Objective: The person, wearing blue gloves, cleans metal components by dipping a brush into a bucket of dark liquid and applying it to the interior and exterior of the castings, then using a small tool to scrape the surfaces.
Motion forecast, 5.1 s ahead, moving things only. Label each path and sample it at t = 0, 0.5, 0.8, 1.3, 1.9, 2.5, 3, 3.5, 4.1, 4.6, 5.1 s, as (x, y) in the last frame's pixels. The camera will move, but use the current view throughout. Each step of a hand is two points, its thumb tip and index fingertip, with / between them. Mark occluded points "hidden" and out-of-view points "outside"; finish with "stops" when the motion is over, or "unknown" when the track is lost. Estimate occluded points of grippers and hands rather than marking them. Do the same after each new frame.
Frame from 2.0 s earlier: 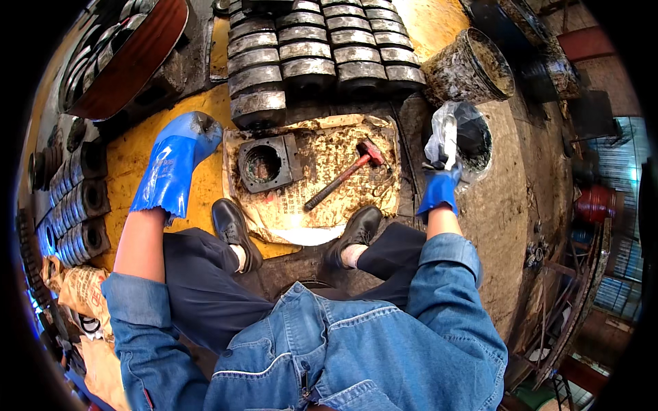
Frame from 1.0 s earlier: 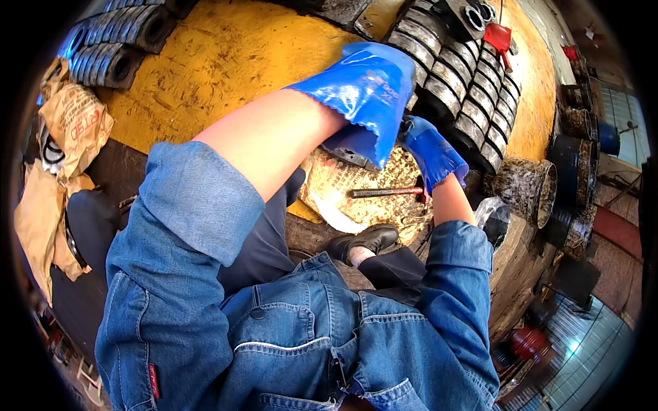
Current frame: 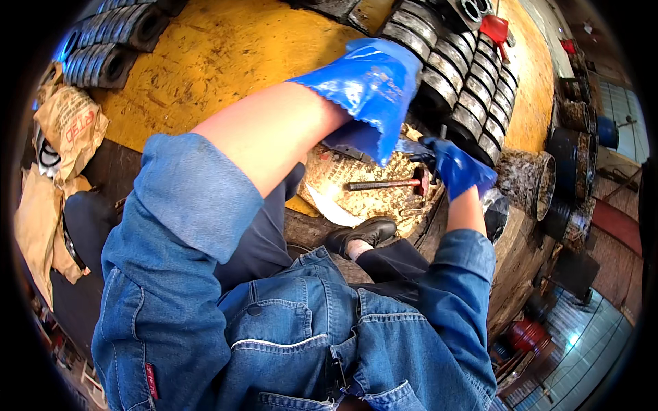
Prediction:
flat metal scraper: (413, 149) (492, 237) (484, 212) (464, 188) (364, 121) (367, 123) (369, 121) (372, 119) hidden hidden hidden
left hand: (397, 87)/(391, 76) (382, 83)/(374, 71) (377, 87)/(368, 75) (382, 71)/(369, 60) (377, 64)/(363, 53) (378, 63)/(366, 47) (378, 68)/(368, 56) (376, 72)/(368, 61) (377, 66)/(364, 52) (374, 67)/(363, 54) (377, 70)/(365, 58)
right hand: (436, 141)/(429, 141) (504, 236)/(497, 233) (470, 213)/(468, 215) (461, 192)/(457, 195) (368, 138)/(362, 128) (379, 128)/(374, 122) (374, 130)/(375, 128) (366, 141)/(366, 137) (359, 123)/(357, 119) (334, 105)/(332, 101) (343, 129)/(343, 127)

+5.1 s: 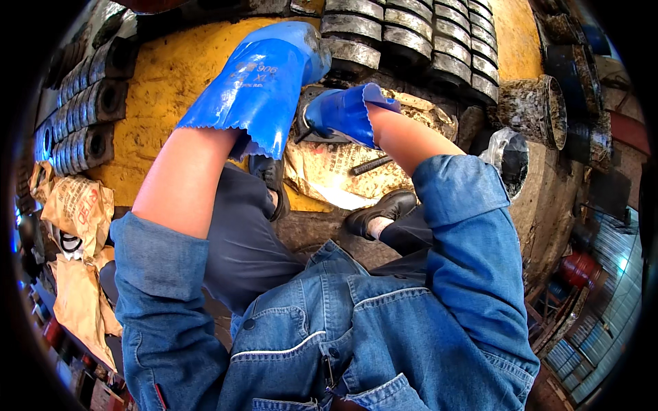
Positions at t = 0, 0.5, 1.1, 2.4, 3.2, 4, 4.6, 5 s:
flat metal scraper: hidden (438, 114) (511, 169) (335, 126) (342, 106) (356, 107) (354, 111) (336, 86)
left hand: (320, 55)/(307, 47) (331, 54)/(315, 48) (321, 61)/(307, 58) (325, 69)/(311, 60) (332, 66)/(319, 61) (331, 65)/(316, 57) (322, 47)/(308, 41) (305, 44)/(292, 38)
right hand: (324, 121)/(324, 118) (436, 116)/(431, 117) (512, 177)/(508, 180) (354, 129)/(353, 123) (360, 109)/(361, 105) (358, 114)/(365, 109) (374, 115)/(366, 111) (364, 88)/(355, 91)

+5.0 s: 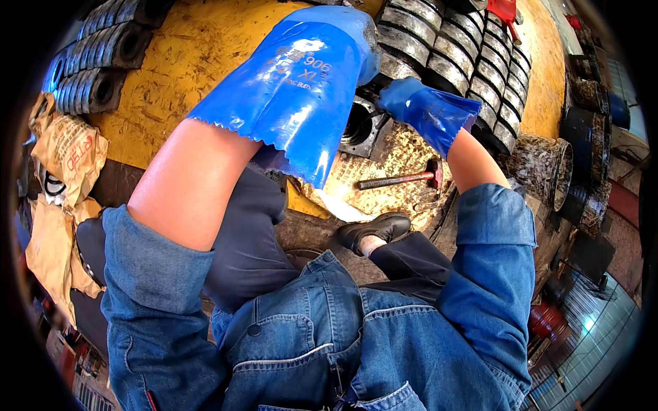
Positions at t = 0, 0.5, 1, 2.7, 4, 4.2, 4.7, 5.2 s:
flat metal scraper: (370, 99) (372, 106) (373, 113) (363, 128) hidden hidden hidden (356, 135)
left hand: (369, 54)/(355, 42) (367, 59)/(354, 47) (385, 71)/(379, 56) (374, 62)/(360, 50) (381, 68)/(373, 53) (367, 69)/(370, 57) (371, 73)/(374, 60) (384, 66)/(370, 52)
right hand: (397, 109)/(387, 109) (377, 109)/(377, 103) (391, 120)/(394, 116) (388, 146)/(385, 138) (385, 127)/(381, 125) (382, 126)/(381, 124) (376, 130)/(374, 128) (372, 143)/(367, 138)

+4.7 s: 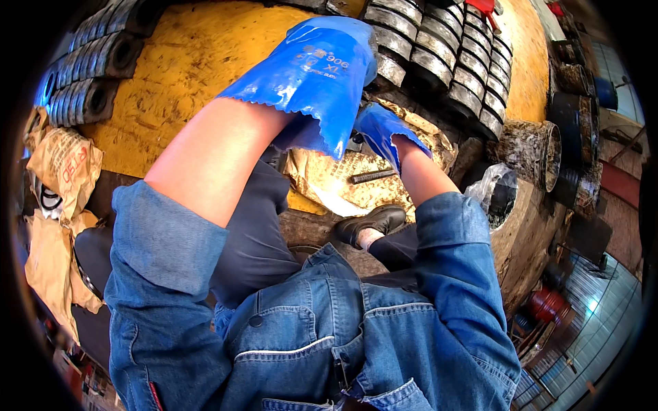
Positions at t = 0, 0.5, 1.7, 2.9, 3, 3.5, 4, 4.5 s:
flat metal scraper: hidden (343, 130) (334, 134) (487, 183) (487, 186) (354, 123) (365, 122) hidden
left hand: (354, 65)/(356, 53) (366, 58)/(352, 47) (368, 62)/(350, 47) (362, 68)/(348, 57) (360, 63)/(347, 53) (362, 55)/(349, 45) (366, 65)/(359, 51) (354, 63)/(352, 52)
right hand: (362, 123)/(360, 121) (360, 137)/(355, 132) (348, 144)/(342, 148) (470, 194)/(472, 194) (475, 182)/(470, 183) (375, 139)/(372, 136) (381, 129)/(379, 126) (353, 107)/(352, 107)

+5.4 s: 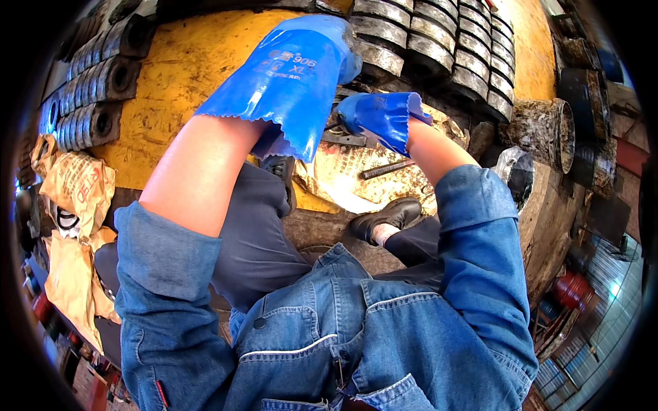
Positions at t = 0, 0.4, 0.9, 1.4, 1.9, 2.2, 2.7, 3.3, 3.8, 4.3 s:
flat metal scraper: hidden (359, 98) (364, 103) (358, 126) (367, 133) (477, 158) (498, 177) (442, 154) (417, 148) (411, 158)
left hand: (339, 61)/(333, 48) (341, 62)/(334, 49) (346, 63)/(339, 49) (349, 65)/(340, 50) (354, 53)/(342, 44) (354, 58)/(339, 51) (346, 66)/(331, 58) (348, 64)/(334, 54) (325, 90)/(317, 68) (329, 103)/(322, 90)
right hand: (353, 112)/(352, 111) (361, 106)/(360, 99) (367, 114)/(370, 109) (364, 124)/(369, 125) (398, 137)/(400, 146) (493, 176)/(483, 174) (484, 184)/(488, 188) (439, 161)/(448, 157) (395, 169)/(399, 162) (337, 142)/(322, 149)

